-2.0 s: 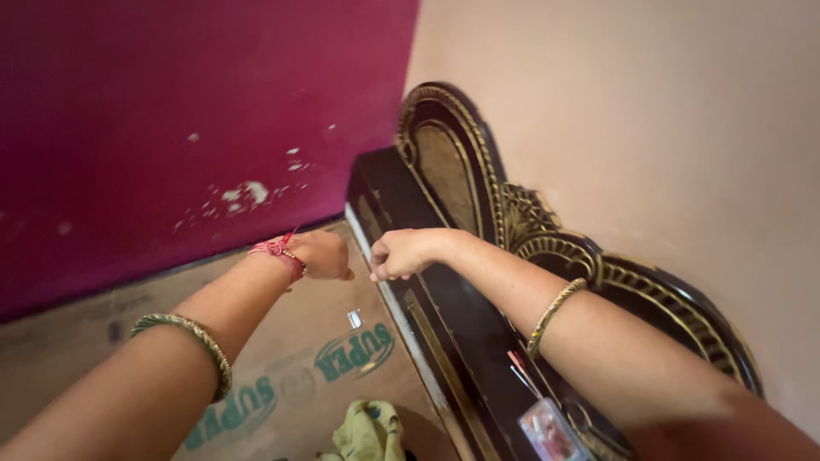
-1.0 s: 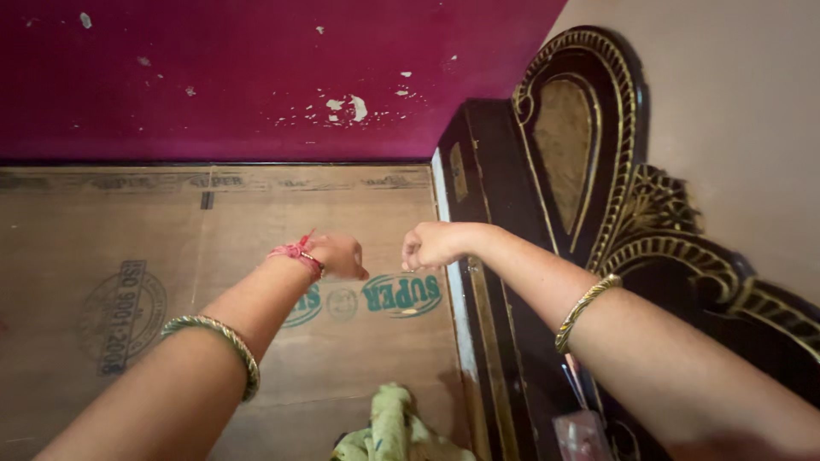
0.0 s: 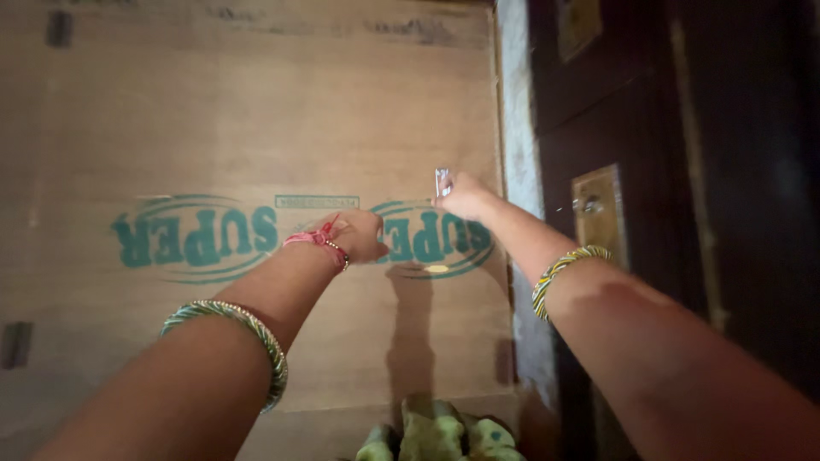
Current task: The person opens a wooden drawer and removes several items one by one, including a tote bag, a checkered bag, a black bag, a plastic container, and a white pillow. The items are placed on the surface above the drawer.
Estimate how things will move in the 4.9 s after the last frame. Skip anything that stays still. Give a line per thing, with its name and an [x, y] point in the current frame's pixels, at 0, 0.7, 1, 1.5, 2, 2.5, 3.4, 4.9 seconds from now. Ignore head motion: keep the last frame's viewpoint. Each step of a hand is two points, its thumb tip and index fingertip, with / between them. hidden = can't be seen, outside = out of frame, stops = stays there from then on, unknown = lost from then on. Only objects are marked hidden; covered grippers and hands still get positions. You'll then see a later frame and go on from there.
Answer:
hinged plywood lid: [282, 186] [229, 234] [199, 261] [171, 298] [84, 220] outside outside outside
left hand: [385, 252]/[376, 233] [352, 271]/[343, 268] [328, 289]/[317, 288] [287, 344]/[282, 337] [252, 283]/[248, 269] [272, 214]/[177, 127] unknown
right hand: [435, 204]/[443, 197] [399, 204]/[411, 202] [376, 199]/[384, 207] [357, 218]/[358, 221] [284, 159]/[295, 172] outside/[151, 15] unknown

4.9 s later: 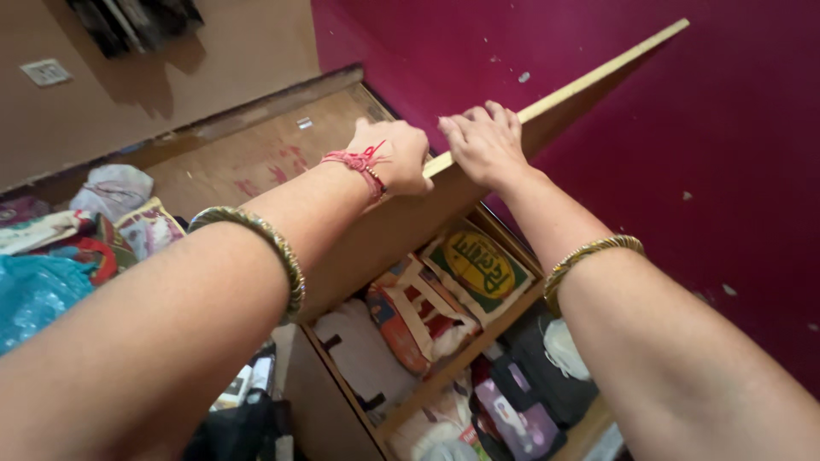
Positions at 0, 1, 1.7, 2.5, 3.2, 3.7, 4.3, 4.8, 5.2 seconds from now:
hinged plywood lid: [442, 211] [406, 192] [389, 178] [365, 154] [359, 160] [360, 164] [360, 129] [334, 130] [333, 131]
left hand: [423, 190]/[413, 171] [360, 189]/[345, 180] [321, 161]/[305, 161] [264, 114]/[257, 113] [235, 124]/[228, 120] [234, 130]/[227, 124] [231, 115]/[218, 111] [183, 83]/[149, 49] [211, 161]/[200, 176]
right hand: [445, 121]/[446, 119] [430, 100]/[433, 126] [389, 90]/[398, 117] [339, 61]/[358, 89] [336, 62]/[355, 91] [334, 68]/[357, 86] [254, 79]/[265, 82] [232, 69]/[246, 80] [228, 63]/[242, 74]

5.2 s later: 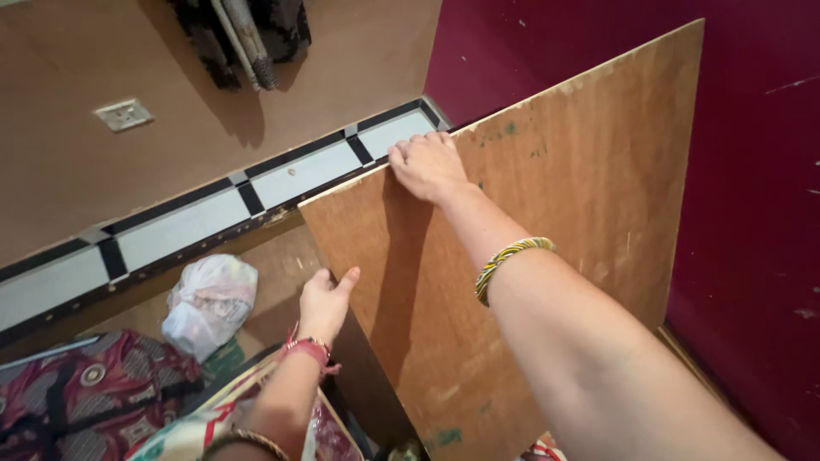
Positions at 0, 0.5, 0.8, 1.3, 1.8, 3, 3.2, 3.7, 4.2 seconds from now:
hinged plywood lid: [525, 230] [523, 231] [520, 237] [500, 235] [484, 234] [463, 248] stops
left hand: [359, 270]/[342, 285] [359, 272]/[344, 283] [349, 251]/[335, 256] [339, 220]/[332, 230] [326, 209]/[319, 220] [348, 272]/[341, 285] [349, 272]/[343, 286] stops
right hand: [393, 149]/[400, 157] [382, 150]/[394, 152] [371, 172]/[386, 131] [370, 314]/[365, 303] [364, 331]/[370, 327] [361, 327]/[360, 320] [361, 327]/[356, 318] [366, 330]/[361, 321] [373, 332]/[363, 322]

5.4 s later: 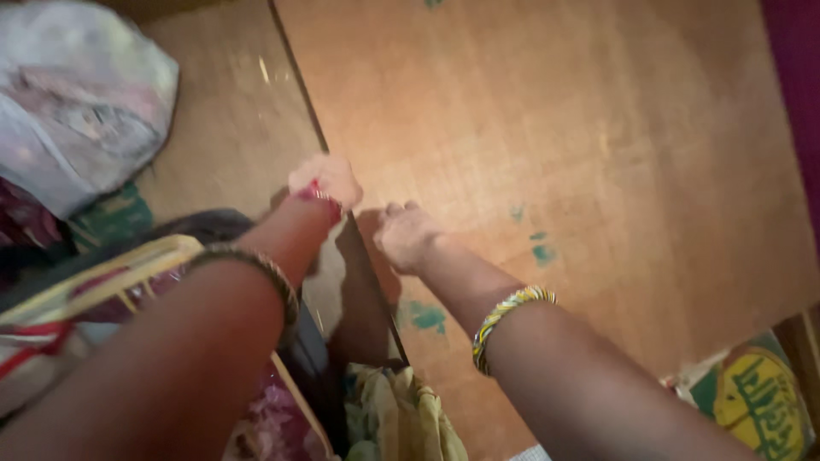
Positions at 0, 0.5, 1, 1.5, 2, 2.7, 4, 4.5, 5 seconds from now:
left hand: [347, 184]/[342, 180] [444, 232]/[426, 218] [564, 331]/[542, 298] outside/[679, 425] outside outside outside outside outside
right hand: [400, 259]/[395, 245] [493, 265]/[480, 250] [639, 382]/[626, 355] outside outside outside outside outside outside

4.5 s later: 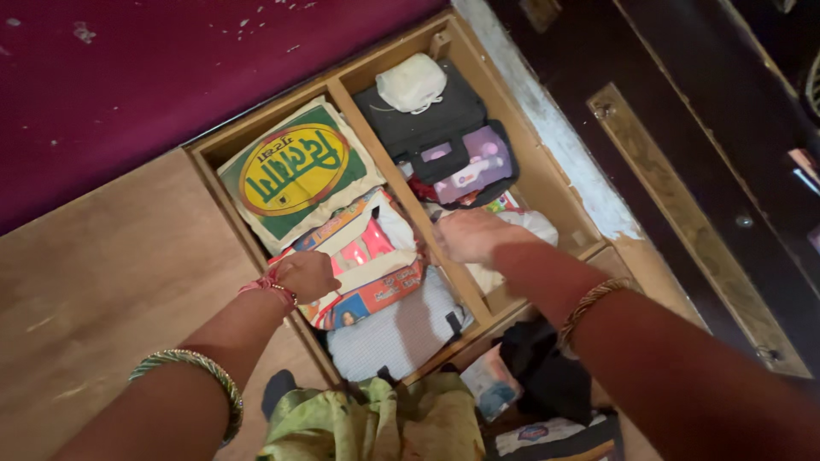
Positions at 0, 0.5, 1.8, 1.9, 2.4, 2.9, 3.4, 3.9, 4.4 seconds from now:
orange and blue printed tote bag with red contents: [356, 260] [356, 260] [437, 289] [436, 293] [433, 283] [443, 270] [429, 285] [415, 275] [423, 247]
left hand: [336, 286]/[318, 284] [387, 270]/[375, 265] [429, 291]/[433, 281] [423, 300]/[431, 297] [431, 287]/[431, 279] [437, 269]/[430, 266] [429, 253]/[414, 265] [419, 226]/[394, 230] [475, 195]/[428, 185]
right hand: [445, 248]/[443, 241] [445, 267]/[444, 262] [454, 289]/[456, 275] [452, 296]/[461, 283] [467, 312]/[467, 307] [452, 305]/[452, 306] [442, 283]/[439, 289] [439, 269]/[430, 281] [488, 197]/[476, 201]

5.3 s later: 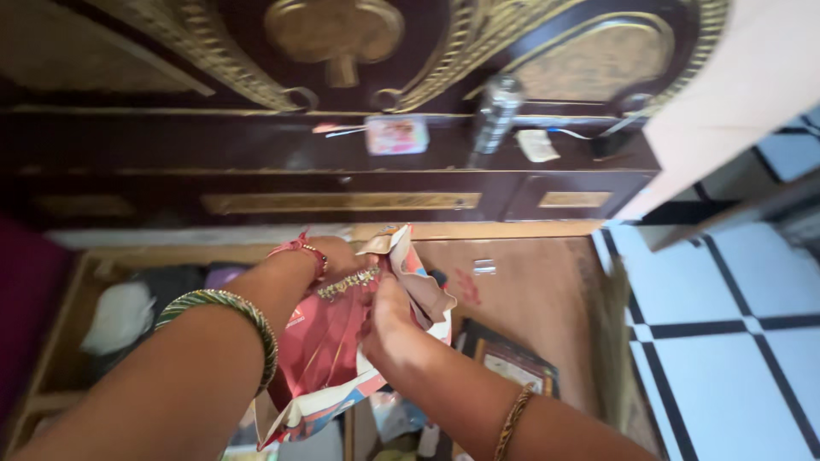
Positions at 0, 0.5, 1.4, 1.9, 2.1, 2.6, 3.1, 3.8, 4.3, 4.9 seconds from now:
orange and blue printed tote bag with red contents: [346, 333] [449, 316] [454, 242] [499, 244] [499, 244] [499, 244] [499, 244] hidden hidden hidden
left hand: [377, 263]/[341, 276] [480, 253]/[462, 256] [443, 272]/[442, 258] [354, 275]/[349, 265] [323, 298]/[317, 282] [227, 361]/[224, 346] [189, 403]/[182, 397] [194, 338]/[194, 330] [164, 303]/[164, 297] [165, 306]/[171, 297]
right hand: [385, 262]/[368, 290] [495, 276]/[486, 282] [445, 178]/[445, 187] [392, 213]/[390, 221] [351, 242]/[349, 251] [253, 311]/[260, 317] [198, 361]/[206, 364] [202, 331]/[204, 339] [172, 298]/[172, 308] [181, 306]/[180, 306]

